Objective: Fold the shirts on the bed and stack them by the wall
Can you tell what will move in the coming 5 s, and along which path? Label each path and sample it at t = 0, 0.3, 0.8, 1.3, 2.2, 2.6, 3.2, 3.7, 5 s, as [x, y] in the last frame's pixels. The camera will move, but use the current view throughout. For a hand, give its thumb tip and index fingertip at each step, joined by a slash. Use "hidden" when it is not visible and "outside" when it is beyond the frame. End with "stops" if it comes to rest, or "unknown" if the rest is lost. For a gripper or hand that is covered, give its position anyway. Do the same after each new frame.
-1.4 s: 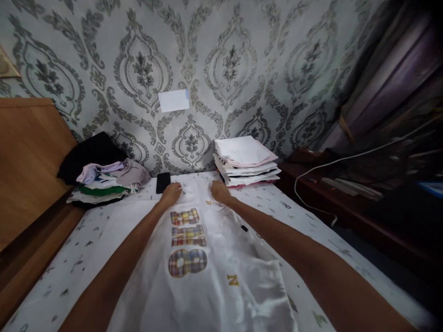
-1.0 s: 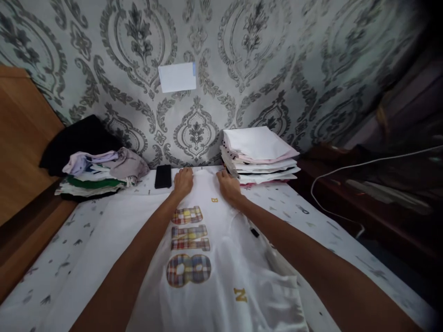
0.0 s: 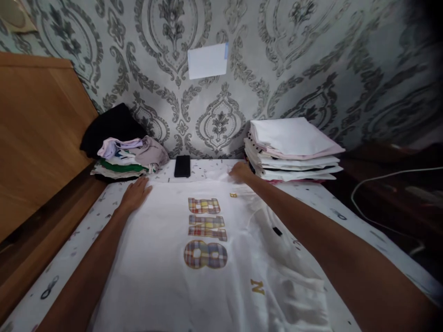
white T-shirt with plaid lettering: [204, 235] [205, 237] [199, 231] [201, 244] [210, 281] [212, 278] [204, 258] [205, 262] [197, 252]
left hand: [150, 186]/[148, 179] [149, 186]/[148, 179] [146, 191]/[146, 184] [119, 243]/[124, 225] outside outside outside outside [181, 322]/[180, 274]

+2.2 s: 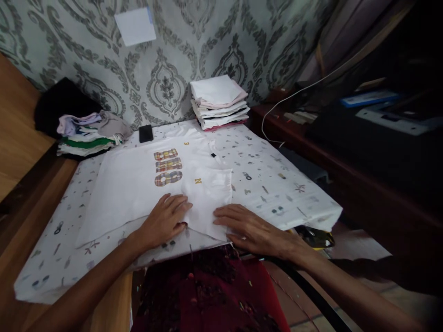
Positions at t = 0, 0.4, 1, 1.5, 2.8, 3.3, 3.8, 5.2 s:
white T-shirt with plaid lettering: [165, 172] [165, 169] [164, 169] [164, 168] [162, 171] [160, 170] [160, 169] [174, 175]
left hand: [183, 219]/[190, 207] [184, 204]/[190, 204] [187, 209]/[191, 211] [195, 209]/[195, 204] [159, 205]/[155, 189] [88, 233]/[105, 226] [110, 200]/[118, 196] [116, 154]/[118, 149]
right hand: [227, 235]/[214, 225] [220, 228]/[211, 221] [225, 191]/[230, 194] [227, 188]/[233, 191] [193, 197]/[187, 186] [195, 211]/[184, 215] [172, 200]/[167, 199] [188, 128]/[187, 127]

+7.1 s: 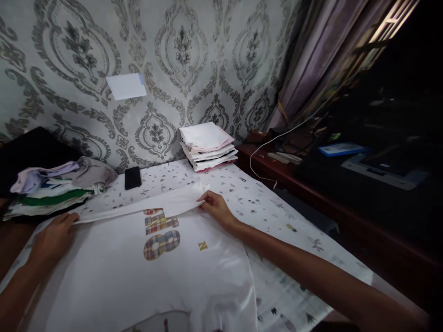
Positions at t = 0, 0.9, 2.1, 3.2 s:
right hand: [199, 205]/[200, 203] [178, 214]/[175, 207] [182, 195]/[182, 186] [188, 194]/[187, 186]

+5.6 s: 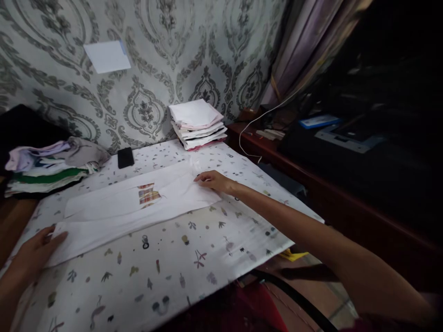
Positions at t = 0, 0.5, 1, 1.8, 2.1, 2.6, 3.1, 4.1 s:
white T-shirt with plaid lettering: [147, 201] [146, 199] [146, 199] [146, 198] [147, 199] [137, 201] [141, 198] [146, 199]
right hand: [198, 184]/[194, 182] [193, 175]/[186, 174] [183, 175]/[178, 173] [198, 183]/[193, 179] [206, 183]/[202, 180] [218, 199]/[216, 195] [221, 192]/[221, 198] [220, 197]/[221, 199]

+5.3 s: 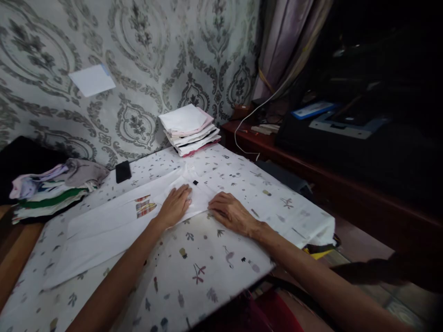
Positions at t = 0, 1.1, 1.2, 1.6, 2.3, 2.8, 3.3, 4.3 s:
white T-shirt with plaid lettering: [143, 214] [143, 215] [143, 215] [144, 215] [156, 212] [150, 209] [143, 212] [137, 213]
left hand: [190, 200]/[192, 191] [186, 200]/[183, 187] [186, 200]/[183, 187] [186, 200]/[184, 188] [162, 193]/[158, 184] [105, 221]/[106, 211] [63, 252]/[62, 251] [56, 256]/[61, 247]
right hand: [212, 211]/[208, 214] [188, 167]/[186, 165] [188, 166]/[186, 165] [189, 164]/[187, 165] [181, 175]/[179, 170] [180, 176]/[179, 170] [164, 187]/[164, 182] [149, 217]/[144, 209]

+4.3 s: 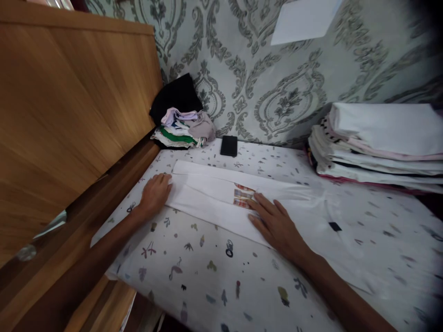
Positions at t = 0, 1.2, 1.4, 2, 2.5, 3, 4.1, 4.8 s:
white T-shirt with plaid lettering: [244, 203] [245, 203] [247, 203] [279, 211] [278, 210] [279, 209] [291, 212] [280, 213]
left hand: [171, 184]/[172, 178] [181, 167]/[176, 165] unknown
right hand: [252, 216]/[245, 201] [164, 202]/[162, 198] [170, 199]/[167, 194] [250, 235]/[246, 221] [256, 227]/[252, 224] [260, 223]/[253, 205] [263, 209]/[258, 211] [281, 206]/[278, 199]

